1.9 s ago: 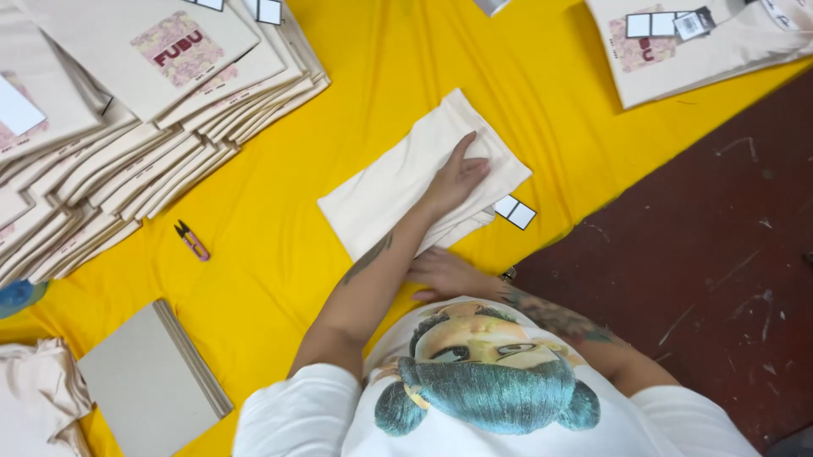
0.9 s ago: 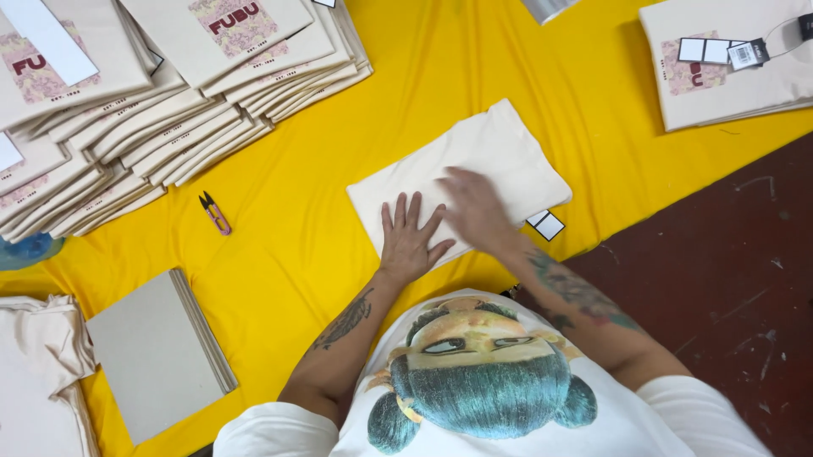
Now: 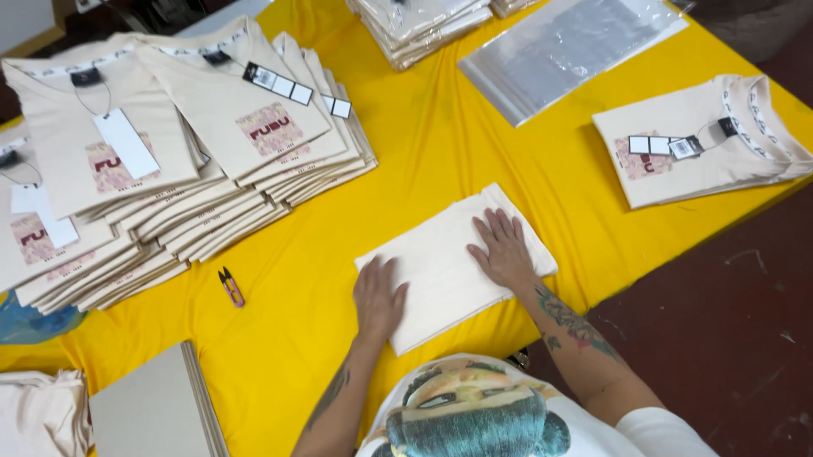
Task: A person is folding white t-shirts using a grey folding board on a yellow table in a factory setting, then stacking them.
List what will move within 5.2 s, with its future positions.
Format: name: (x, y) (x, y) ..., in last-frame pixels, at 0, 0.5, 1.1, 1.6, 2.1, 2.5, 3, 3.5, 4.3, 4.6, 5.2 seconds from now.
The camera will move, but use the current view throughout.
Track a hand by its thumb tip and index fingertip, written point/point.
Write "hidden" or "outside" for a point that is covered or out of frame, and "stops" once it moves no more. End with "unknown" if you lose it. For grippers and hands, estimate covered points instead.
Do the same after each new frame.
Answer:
white FUBU t-shirt: (453, 267) (452, 266) (450, 251) (433, 274) (435, 280) (429, 278) (430, 282) (420, 290) stops
left hand: (406, 285)/(392, 259) (401, 295)/(403, 290) (386, 274)/(423, 273) (396, 338)/(411, 332) (448, 225)/(434, 221) (386, 261)/(401, 265) (444, 230)/(436, 225) (427, 223)/(428, 230) (471, 276)/(480, 276) (480, 275)/(495, 271) (494, 267)/(500, 266)
right hand: (467, 246)/(472, 217) (486, 234)/(484, 212) (535, 215)/(516, 214) (512, 246)/(525, 223) (473, 282)/(479, 266) (486, 258)/(496, 244) (463, 224)/(468, 215) (431, 239)/(423, 236) (499, 247)/(484, 250) (478, 245)/(459, 260) (496, 233)/(471, 243)

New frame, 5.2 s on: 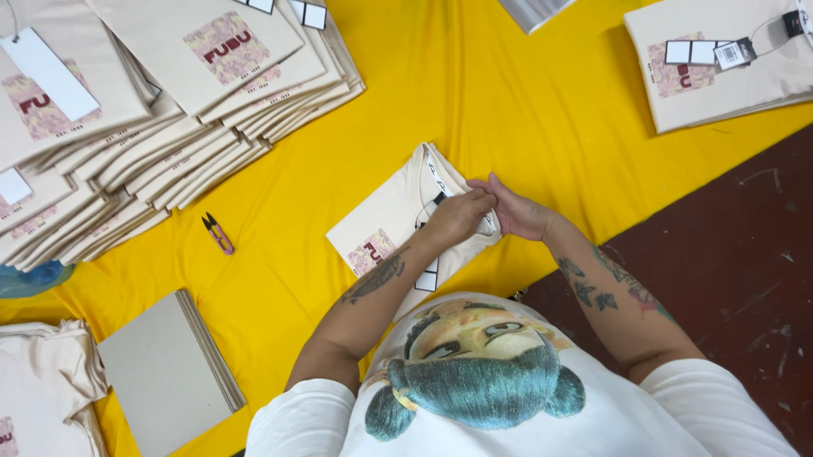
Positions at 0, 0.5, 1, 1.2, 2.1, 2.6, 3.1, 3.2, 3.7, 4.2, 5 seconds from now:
white FUBU t-shirt: (412, 230) (414, 238) (409, 236) (408, 238) (433, 210) (380, 251) (124, 23) (73, 9) (98, 49) stops
white FUBU t-shirt: (41, 400) (41, 400) (41, 400) (41, 400) (41, 400) (41, 400) (41, 400) (41, 400) (41, 400) (41, 400) outside
left hand: (490, 209)/(496, 207) (420, 157)/(430, 155) (423, 145)/(431, 144) (426, 149)/(428, 149) (369, 197)/(358, 166) (303, 334)/(313, 292) outside outside (98, 255)/(96, 252) outside (85, 415)/(68, 419)
right hand: (493, 173)/(466, 183) (459, 207)/(455, 190) (420, 129)/(389, 167) (421, 124)/(388, 164) (461, 181)/(458, 164) (339, 246)/(334, 234) (461, 115)/(459, 102) (484, 147)/(483, 134) (541, 285)/(542, 274) (450, 367)/(449, 351) (196, 452)/(203, 438)

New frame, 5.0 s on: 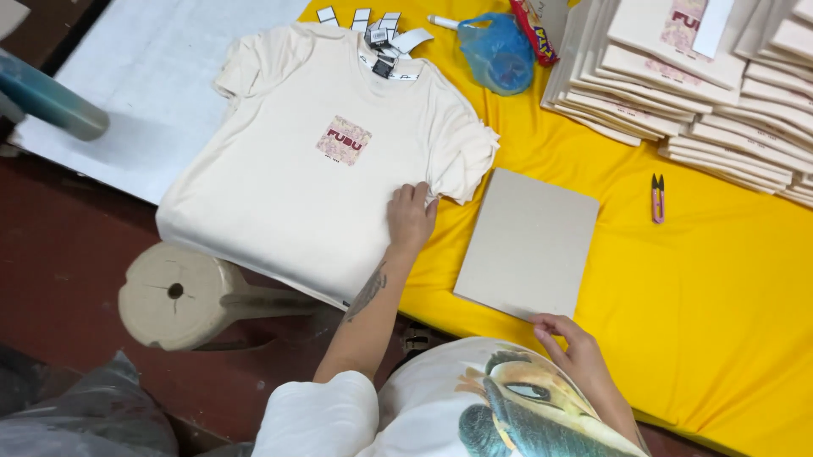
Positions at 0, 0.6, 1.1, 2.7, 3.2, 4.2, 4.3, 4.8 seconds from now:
white FUBU t-shirt: (318, 171) (325, 173) (324, 163) outside outside (711, 332) (711, 326) (711, 326)
pink thread snips: (658, 199) (658, 199) (658, 199) (658, 199) (658, 199) (658, 199) (675, 173) (612, 156)
left hand: (433, 200)/(426, 190) (439, 193)/(442, 181) (430, 178)/(437, 169) (400, 356)/(429, 341) outside/(603, 448) (662, 182)/(644, 178) (696, 165)/(660, 173) (628, 159)/(613, 165)
right hand: (539, 333)/(533, 324) (450, 181)/(452, 198) (440, 185)/(448, 157) outside outside outside (798, 273)/outside (788, 268)/outside

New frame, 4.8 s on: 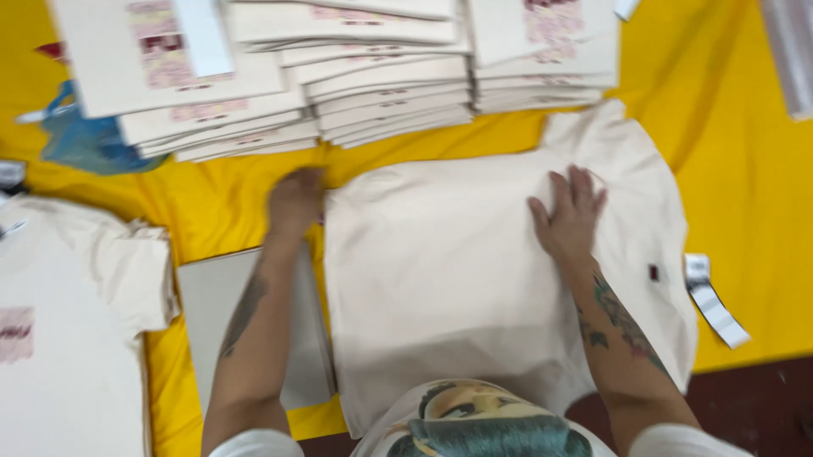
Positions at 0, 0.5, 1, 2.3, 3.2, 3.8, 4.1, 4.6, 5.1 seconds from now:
white FUBU t-shirt: (502, 279) (491, 268) (498, 287) (519, 298) stops
grey folding board: (252, 336) (252, 336) (252, 336) (252, 336) (252, 336) (249, 343) (238, 351) (543, 322) (598, 293)
pink thread snips: (306, 187) (256, 199) stops
left hand: (318, 172)/(321, 178) (370, 308)/(365, 289) (375, 424)/(354, 401) (293, 343)/(291, 330) (308, 332)/(291, 322) (301, 333)/(294, 336) (269, 350)/(264, 342) (577, 382)/(577, 351) (624, 253)/(626, 234)
right hand: (530, 199)/(554, 172) (679, 344)/(704, 357) (693, 347)/(701, 343) (684, 391)/(704, 389) (630, 346)/(658, 322) (629, 344)/(656, 320) (619, 338)/(653, 310) (613, 352)/(603, 332) (715, 368)/(716, 352)

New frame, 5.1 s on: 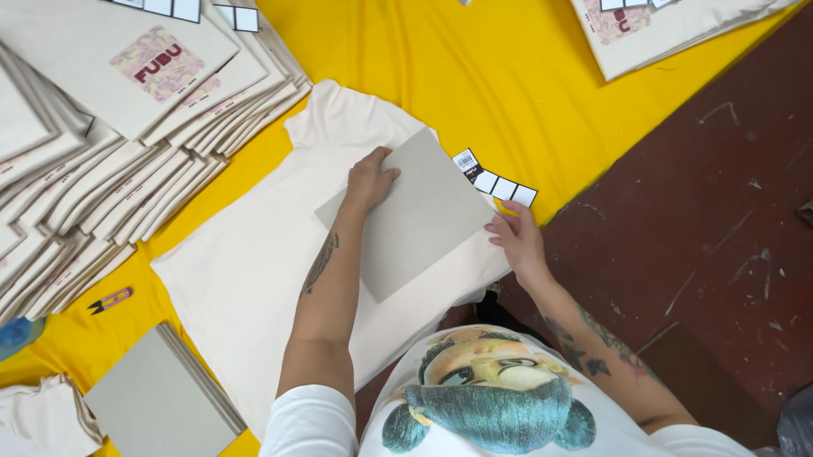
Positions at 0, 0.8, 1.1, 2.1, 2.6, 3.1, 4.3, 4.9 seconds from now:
white FUBU t-shirt: (324, 254) (324, 254) (324, 254) (340, 276) (336, 283) (348, 283) (341, 289) (352, 294)
grey folding board: (406, 213) (404, 209) (407, 212) (383, 270) stops
left hand: (397, 171)/(393, 156) (393, 169)/(394, 144) (395, 171)/(394, 143) (404, 234)/(402, 211) (326, 219)/(337, 207) (183, 323)/(185, 316) (253, 297)/(243, 288) (414, 279)/(418, 273)
right hand: (499, 218)/(506, 204) (393, 212)/(392, 183) (396, 215)/(394, 186) (405, 214)/(407, 183) (397, 204)/(404, 184) (404, 196)/(409, 181) (399, 197)/(410, 171) (411, 199)/(414, 173)

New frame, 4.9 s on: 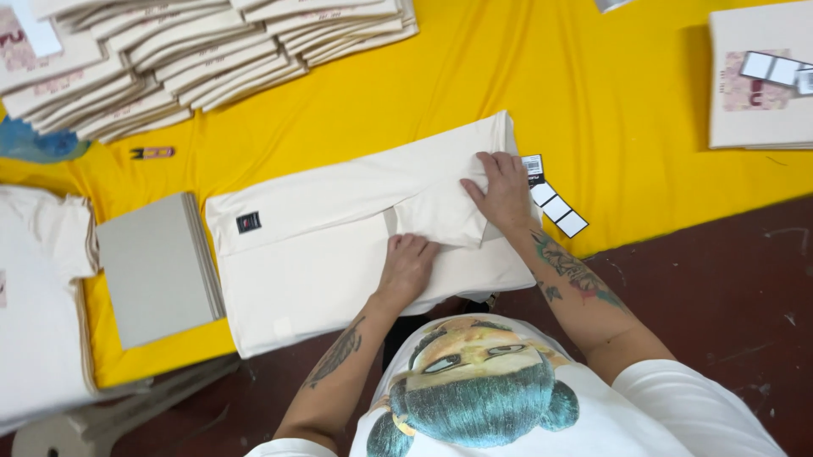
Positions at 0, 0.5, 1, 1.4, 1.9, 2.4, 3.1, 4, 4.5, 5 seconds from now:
white FUBU t-shirt: (368, 241) (374, 228) (368, 214) (368, 212) (367, 211) (358, 208) (352, 211) (357, 212) stops
left hand: (431, 254)/(436, 251) (463, 301)/(458, 298) (427, 188)/(457, 185) (449, 226)/(427, 196) (221, 255)/(221, 244) (229, 264)/(222, 256) (368, 220)/(361, 196) (423, 152)/(429, 151) (463, 167)/(462, 166) (468, 169)/(462, 170)
right hand: (465, 178)/(479, 155) (473, 169)/(482, 152) (498, 153)/(484, 165) (482, 172)/(484, 169) (480, 171)/(487, 168) (484, 163)/(492, 168) (484, 166)/(494, 172) (488, 167)/(495, 170) (489, 165)/(497, 171) (456, 200)/(457, 186)

